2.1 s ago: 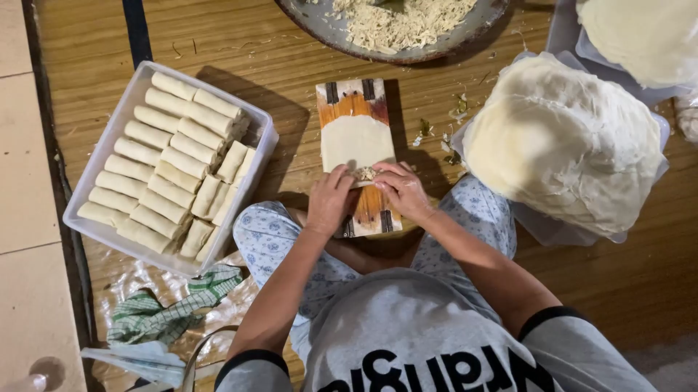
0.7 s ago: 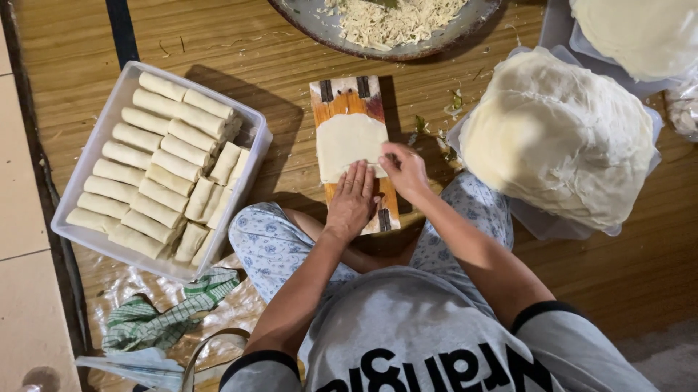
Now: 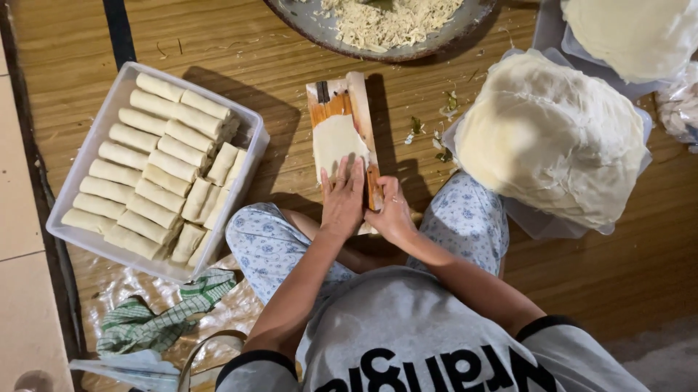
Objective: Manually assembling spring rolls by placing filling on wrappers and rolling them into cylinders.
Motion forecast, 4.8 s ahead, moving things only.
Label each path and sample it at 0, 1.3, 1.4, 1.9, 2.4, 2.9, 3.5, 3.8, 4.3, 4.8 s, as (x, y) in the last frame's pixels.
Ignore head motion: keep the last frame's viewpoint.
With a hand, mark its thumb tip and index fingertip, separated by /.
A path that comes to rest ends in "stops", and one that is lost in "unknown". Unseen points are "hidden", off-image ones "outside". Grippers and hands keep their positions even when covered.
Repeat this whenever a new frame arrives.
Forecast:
spring roll wrapper / roll: (339, 147) (340, 149) (338, 147) (333, 135) (329, 142) (331, 145) (347, 143) (347, 140) (346, 133) (348, 134)
left hand: (356, 203)/(358, 159) (331, 183)/(324, 181) (328, 183)/(321, 180) (342, 178)/(340, 173) (340, 181)/(340, 169) (356, 180)/(343, 159) (356, 184)/(348, 169) (348, 175)/(342, 168) (349, 167)/(348, 149) (340, 136)/(343, 123)
right hand: (365, 211)/(379, 181) (346, 183)/(347, 182) (332, 182)/(335, 182) (320, 154)/(326, 133) (328, 147)/(329, 130) (325, 125)/(330, 124) (364, 189)/(364, 171) (362, 171)/(361, 164) (356, 166)/(361, 149) (358, 135)/(359, 129)

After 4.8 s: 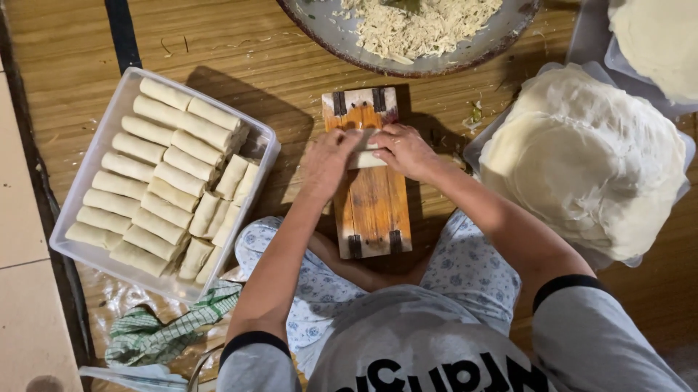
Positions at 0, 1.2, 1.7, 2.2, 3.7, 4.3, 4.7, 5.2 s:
spring roll wrapper / roll: (365, 154) (355, 121) (360, 113) (362, 218) (206, 245) (156, 235) (151, 242) hidden
left hand: (357, 156)/(361, 143) (346, 129)/(338, 116) (347, 126)/(345, 99) (350, 217)/(350, 205) (203, 266)/(190, 240) (148, 258)/(138, 250) (130, 255)/(133, 255) (177, 267)/(165, 262)
right hand: (376, 154)/(377, 147) (367, 130)/(367, 115) (370, 121)/(365, 104) (377, 226)/(375, 210) (228, 245)/(207, 229) (177, 234)/(153, 226) (169, 229)/(161, 225) (312, 232)/(302, 230)

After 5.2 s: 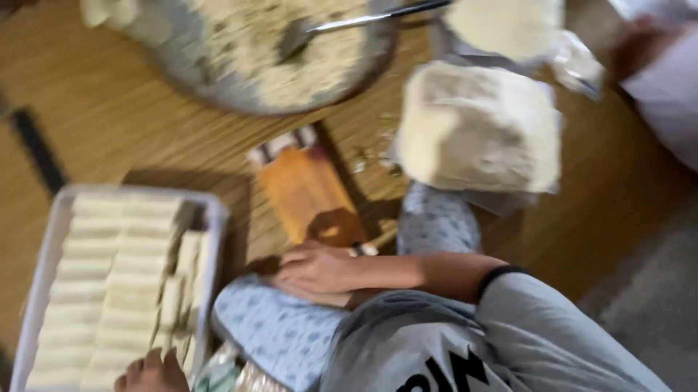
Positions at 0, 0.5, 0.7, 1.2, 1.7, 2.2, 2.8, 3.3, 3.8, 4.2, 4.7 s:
spring roll wrapper / roll: hidden hidden hidden hidden (483, 157) (472, 156) (486, 145) (528, 176) (581, 303) (460, 282) (366, 279)
left hand: (173, 353)/(160, 351) (439, 174)/(435, 158) (473, 159)/(469, 149) (469, 192)/(464, 180) (473, 161)/(470, 157) (463, 162)/(449, 161) (509, 169)/(509, 167) (615, 236)/(607, 229) (620, 285)/(603, 268) (427, 285)/(422, 273) (318, 292)/(320, 274)
right hand: (293, 277)/(282, 278) (499, 161)/(497, 155) (480, 154)/(484, 151) (471, 147)/(477, 144) (489, 157)/(492, 151) (456, 138)/(468, 134) (520, 158)/(525, 137) (617, 212)/(628, 196) (638, 288)/(644, 270) (469, 261)/(468, 268) (406, 266)/(394, 269)

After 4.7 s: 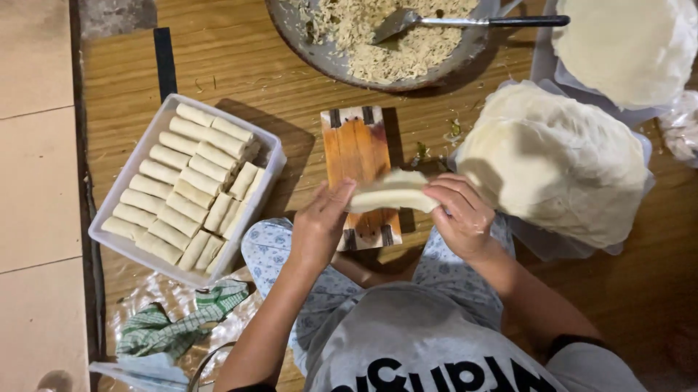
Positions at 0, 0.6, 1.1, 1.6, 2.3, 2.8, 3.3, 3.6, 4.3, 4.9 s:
spring roll wrapper / roll: (393, 194) (353, 134) (350, 166) (351, 165) (345, 163) (345, 158) (343, 163) (341, 162) (343, 163) (342, 169)
pinch of shredded filling: hidden hidden hidden hidden hidden hidden (386, 31) (353, 94) (342, 187) (340, 188)
left hand: (348, 201)/(355, 179) (321, 142)/(323, 134) (335, 197)/(336, 183) (341, 201)/(337, 185) (347, 212)/(330, 179) (345, 207)/(331, 175) (344, 210)/(329, 179) (341, 210)/(328, 181) (342, 196)/(337, 192) (331, 188)/(326, 186)
right hand: (430, 190)/(420, 188) (386, 132)/(378, 124) (383, 176)/(373, 168) (371, 194)/(369, 192) (405, 33)/(394, 29) (391, 45)/(375, 35) (394, 41)/(398, 45) (366, 100)/(360, 88) (350, 195)/(352, 190) (355, 189)/(353, 190)

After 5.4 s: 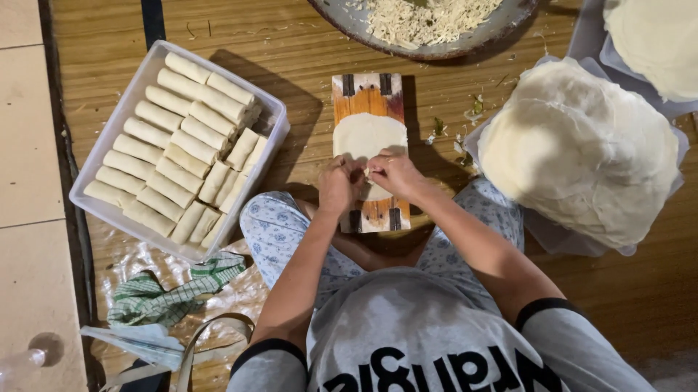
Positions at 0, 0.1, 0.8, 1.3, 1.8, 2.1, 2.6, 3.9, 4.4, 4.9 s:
spring roll wrapper / roll: (370, 147) (369, 146) (373, 152) (372, 146) (373, 154) (373, 155) (375, 148) (371, 147) (366, 145) (355, 147)
pinch of shredded filling: (366, 172) (367, 174) (384, 177) (381, 173) (377, 178) (376, 177) (377, 172) hidden hidden hidden
left hand: (362, 176)/(363, 169) (363, 179)/(362, 170) (379, 183)/(381, 155) (378, 179)/(376, 172) (367, 197)/(371, 195) (373, 200)/(374, 200) (371, 183)/(369, 184) (396, 201)/(389, 169) (392, 202)/(393, 171) (368, 201)/(378, 166)
right hand: (375, 177)/(374, 173) (375, 175)/(374, 173) (475, 29)/(486, 28) (386, 181)/(388, 176) (402, 182)/(400, 174) (392, 208)/(390, 193) (392, 178)/(391, 174) (392, 169)/(391, 164) (393, 213)/(407, 194) (379, 218)/(399, 194)

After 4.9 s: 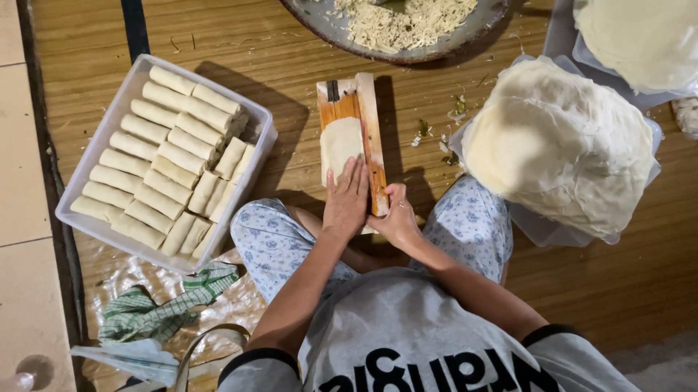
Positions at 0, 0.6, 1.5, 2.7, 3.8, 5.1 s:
spring roll wrapper / roll: (341, 148) (344, 153) (342, 147) (357, 152) (361, 143) (362, 129)
left hand: (358, 201)/(366, 166) (365, 191)/(348, 160) (350, 184)/(350, 179) (368, 191)/(359, 179) (358, 178)/(346, 150) (350, 134)/(352, 122)
right hand: (369, 218)/(388, 193) (396, 188)/(400, 175) (332, 153)/(340, 134) (374, 193)/(375, 176) (370, 174)/(374, 158) (368, 119)/(368, 119)

